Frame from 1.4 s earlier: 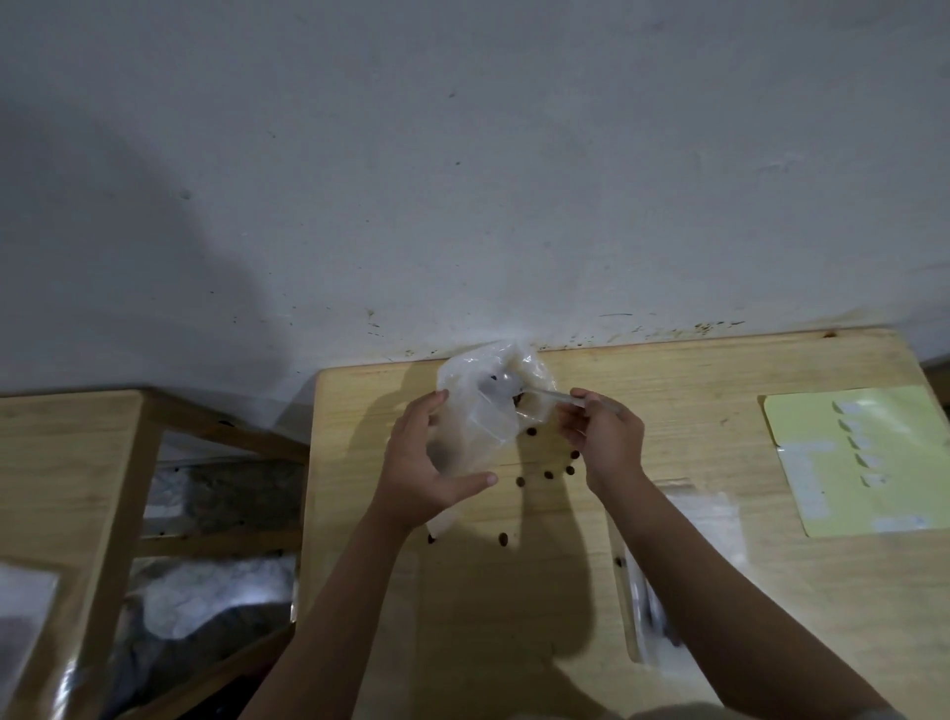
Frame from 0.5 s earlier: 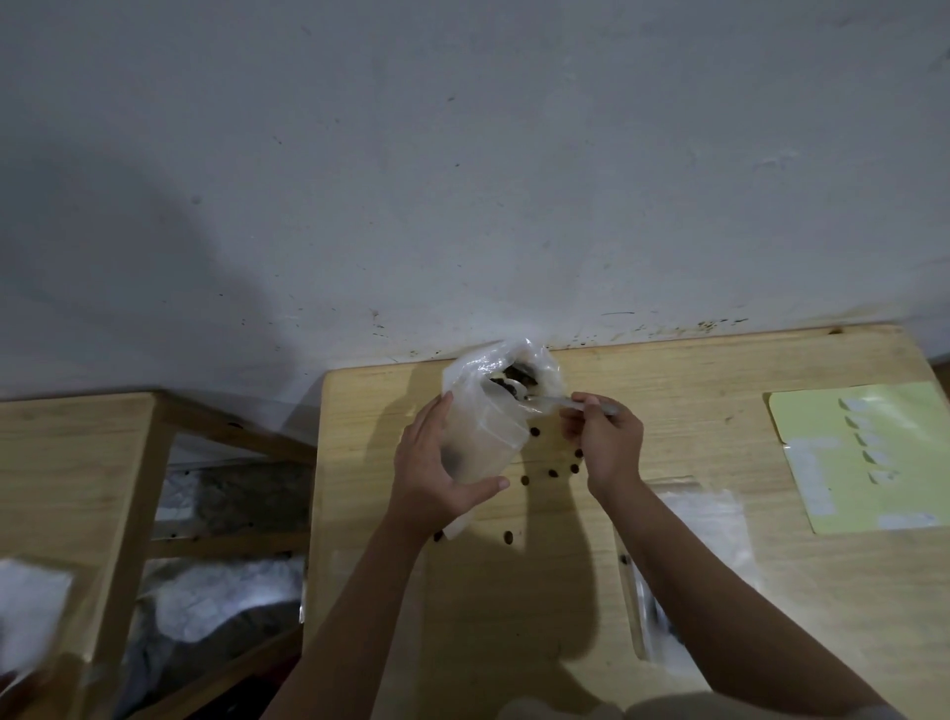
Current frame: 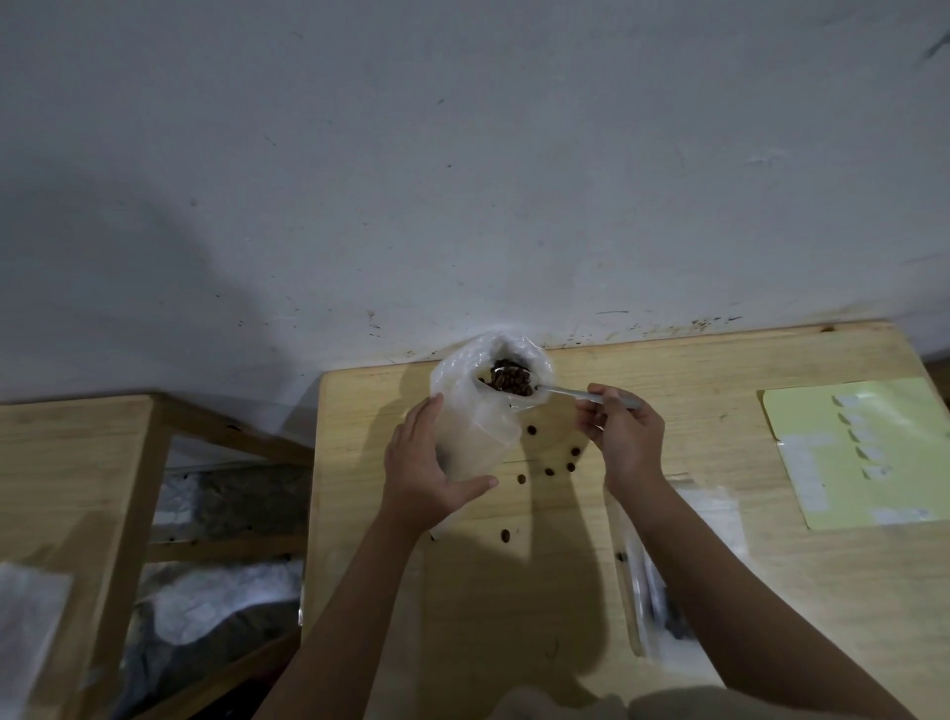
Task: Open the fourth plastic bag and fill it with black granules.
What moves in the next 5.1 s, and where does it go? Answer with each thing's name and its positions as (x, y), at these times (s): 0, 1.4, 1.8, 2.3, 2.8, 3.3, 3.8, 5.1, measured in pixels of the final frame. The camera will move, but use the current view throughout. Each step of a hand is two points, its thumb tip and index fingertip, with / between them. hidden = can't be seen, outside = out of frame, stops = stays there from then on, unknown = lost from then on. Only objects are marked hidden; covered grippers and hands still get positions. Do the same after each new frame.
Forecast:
metal spoon: (561, 390) (559, 386) (544, 384) (539, 394) stops
clear zip bag with black granules: (471, 439) (466, 448) (463, 463) (527, 524) (646, 609) (744, 638) (771, 638) (759, 605)
left hand: (500, 478)/(440, 395) (496, 486)/(430, 404) (497, 499)/(417, 414) (588, 591)/(482, 468) (596, 549)/(600, 548) (678, 556)/(685, 578) (703, 551)/(713, 585) (724, 559)/(730, 555)
right hand: (608, 392)/(587, 391) (602, 391)/(586, 383) (570, 392)/(573, 378) (556, 522)/(570, 535) (704, 555)/(705, 559) (777, 556)/(804, 578) (802, 548)/(837, 581) (795, 530)/(781, 548)

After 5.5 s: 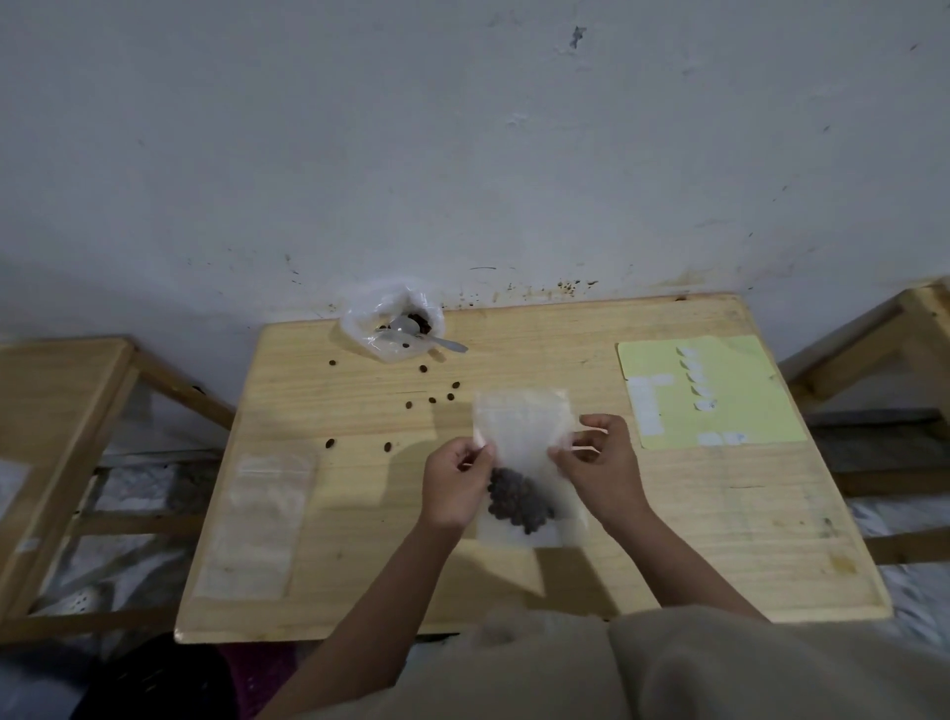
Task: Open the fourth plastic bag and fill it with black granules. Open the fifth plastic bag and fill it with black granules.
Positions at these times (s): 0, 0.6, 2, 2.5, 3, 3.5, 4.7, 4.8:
clear zip bag: (255, 526) (255, 526) (255, 465) (307, 392) (318, 389) (315, 399) (321, 412) (322, 414)
left hand: (492, 449)/(494, 451) (485, 473)/(463, 434) (243, 430)/(239, 402) (309, 374)/(299, 365) (312, 384)/(306, 366) (304, 400)/(303, 388) (346, 462)/(298, 374) (342, 459)/(297, 377)
right hand: (551, 445)/(575, 424) (541, 460)/(549, 438) (296, 423)/(289, 430) (328, 399)/(325, 406) (331, 391)/(335, 400) (353, 369)/(345, 374) (321, 422)/(355, 387) (320, 424)/(362, 385)

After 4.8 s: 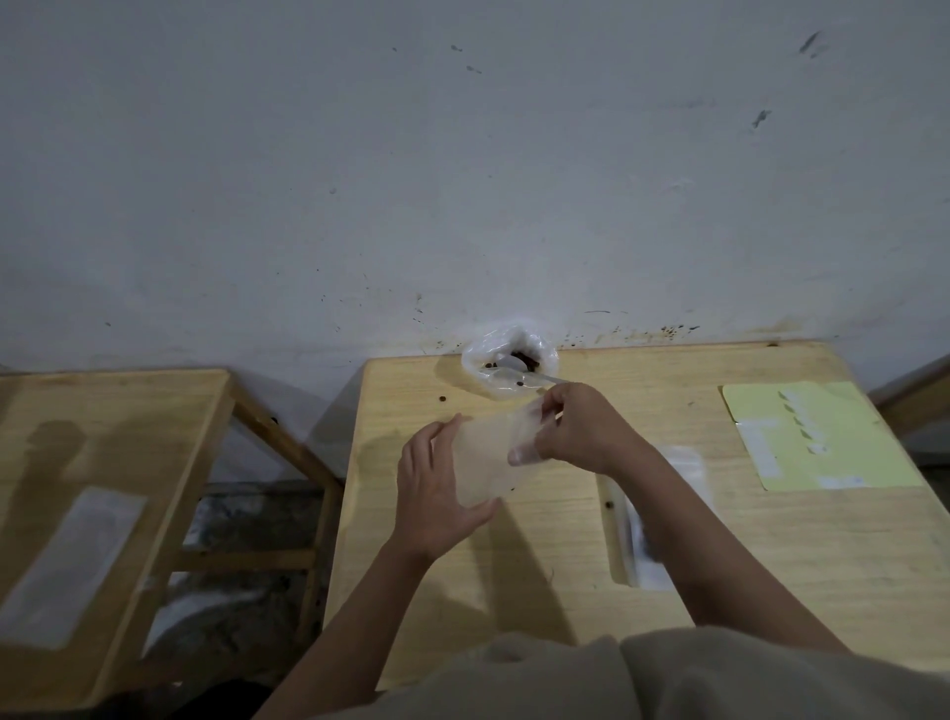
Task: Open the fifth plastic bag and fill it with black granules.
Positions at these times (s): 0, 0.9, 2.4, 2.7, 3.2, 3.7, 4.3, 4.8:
metal spoon: (531, 374) (537, 365) (557, 379) (561, 370) (572, 357) (565, 343) (559, 352) (573, 366)
clear zip bag: (493, 453) (490, 413) (501, 409) (497, 413) (495, 405) (496, 406) (504, 405) (508, 403)
left hand: (506, 499)/(457, 415) (511, 430)/(486, 378) (527, 415)/(493, 357) (522, 419)/(484, 360) (516, 423)/(479, 354) (519, 417)/(482, 355) (529, 410)/(491, 359) (534, 411)/(500, 357)
right hand: (505, 464)/(530, 425) (559, 374)/(567, 373) (580, 389)/(568, 384) (582, 378)/(570, 373) (606, 363)/(592, 358) (589, 350)/(577, 346) (579, 379)/(566, 363) (597, 373)/(585, 368)

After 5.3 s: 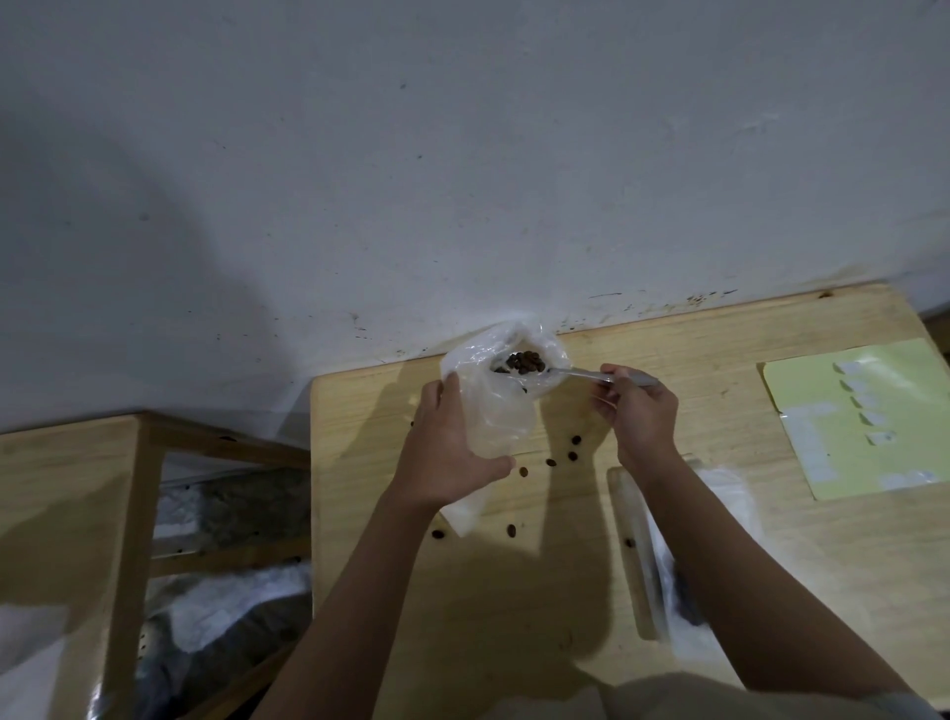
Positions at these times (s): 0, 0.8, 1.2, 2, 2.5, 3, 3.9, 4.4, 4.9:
metal spoon: (574, 373) (582, 374) (579, 368) (561, 366) (560, 357) (572, 371) (576, 363) (590, 373) (581, 375)
clear zip bag: (488, 439) (472, 444) (478, 446) (480, 444) (486, 434) (495, 421) (480, 430) (489, 442) (485, 444)
left hand: (519, 460)/(463, 368) (498, 463)/(442, 376) (507, 471)/(456, 373) (509, 463)/(459, 370) (515, 453)/(461, 356) (524, 445)/(474, 346) (508, 449)/(457, 345) (513, 461)/(464, 362) (511, 463)/(467, 370)
right hand: (614, 374)/(601, 372) (620, 371)/(607, 372) (620, 361)/(605, 363) (587, 370)/(576, 358) (584, 366)/(572, 353) (601, 372)/(590, 364) (616, 366)/(603, 361) (629, 375)/(617, 370) (619, 369)/(604, 368)

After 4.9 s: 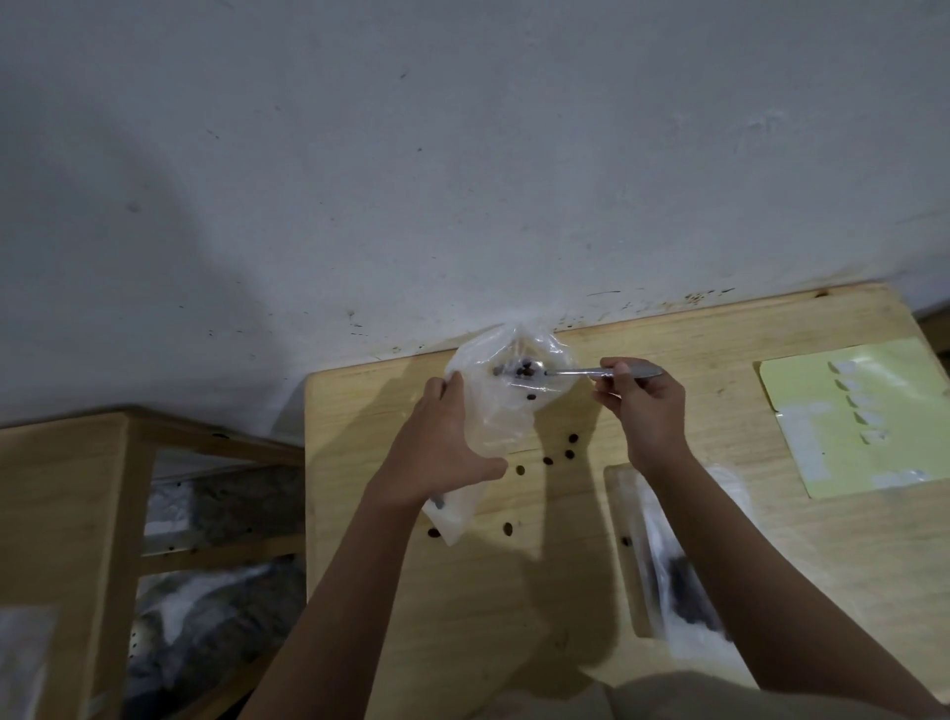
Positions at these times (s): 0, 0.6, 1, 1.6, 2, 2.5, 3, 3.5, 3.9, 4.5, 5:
metal spoon: (579, 373) (588, 372) (579, 382) (575, 359) (570, 356) (579, 360) (555, 371) (575, 357) (599, 368) (599, 364) (601, 359)
clear zip bag: (482, 442) (476, 443) (479, 442) (486, 440) (492, 438) (487, 441) (499, 439) (506, 436) (515, 440) (494, 432) (476, 438)
left hand: (509, 461)/(464, 367) (502, 465)/(454, 366) (505, 463)/(463, 364) (511, 458)/(462, 359) (516, 455)/(476, 356) (510, 463)/(473, 363) (518, 469)/(485, 364) (525, 464)/(485, 358) (533, 467)/(500, 374) (524, 446)/(487, 351) (501, 453)/(461, 356)
right hand: (617, 367)/(602, 366) (631, 369)/(616, 369) (622, 370)/(605, 373) (608, 369)/(594, 357) (597, 373)/(583, 359) (604, 371)/(590, 359) (580, 376)/(564, 368) (605, 389)/(587, 366) (625, 374)/(616, 367) (640, 367)/(624, 364) (646, 357)/(632, 356)

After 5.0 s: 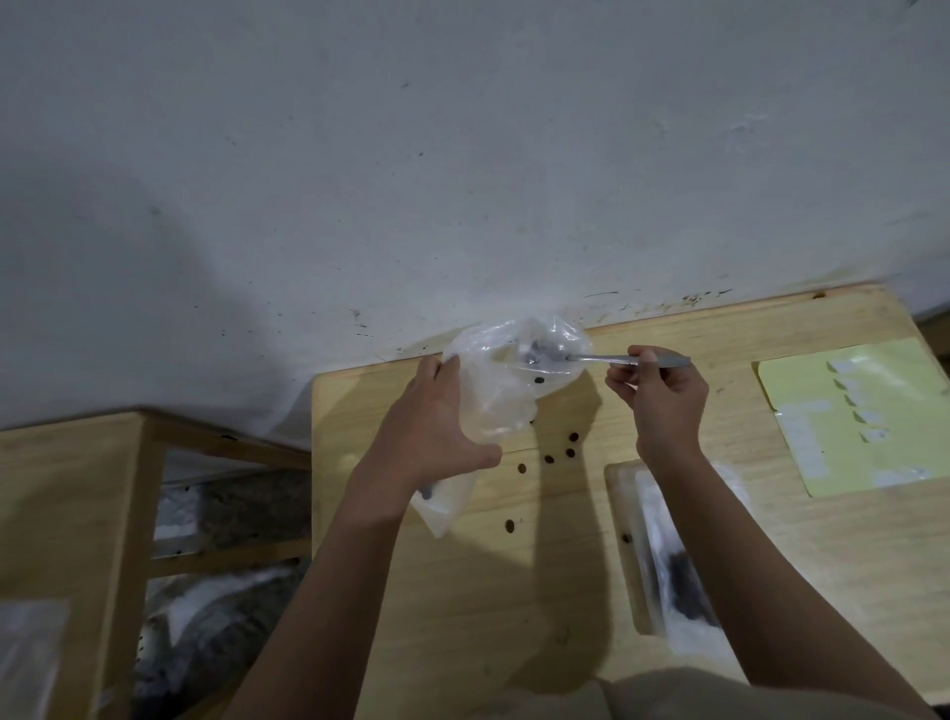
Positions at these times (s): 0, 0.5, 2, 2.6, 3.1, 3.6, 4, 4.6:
metal spoon: (600, 358) (602, 370) (619, 361) (612, 364) (624, 362) (594, 376) (591, 366) (588, 385)
clear zip bag: (478, 434) (474, 439) (476, 441) (473, 432) (473, 440) (480, 443) (486, 452) (499, 456)
left hand: (502, 448)/(463, 355) (500, 454)/(462, 368) (505, 450)/(457, 368) (503, 444)/(454, 359) (503, 445)/(456, 365) (507, 464)/(460, 369) (512, 470)/(467, 377) (525, 472)/(504, 400)
right hand: (644, 355)/(630, 354) (650, 364)/(633, 365) (666, 360)/(650, 359) (659, 358)/(643, 359) (673, 358)/(657, 358) (642, 360)/(625, 364) (630, 362)/(617, 359) (625, 382)/(613, 380)

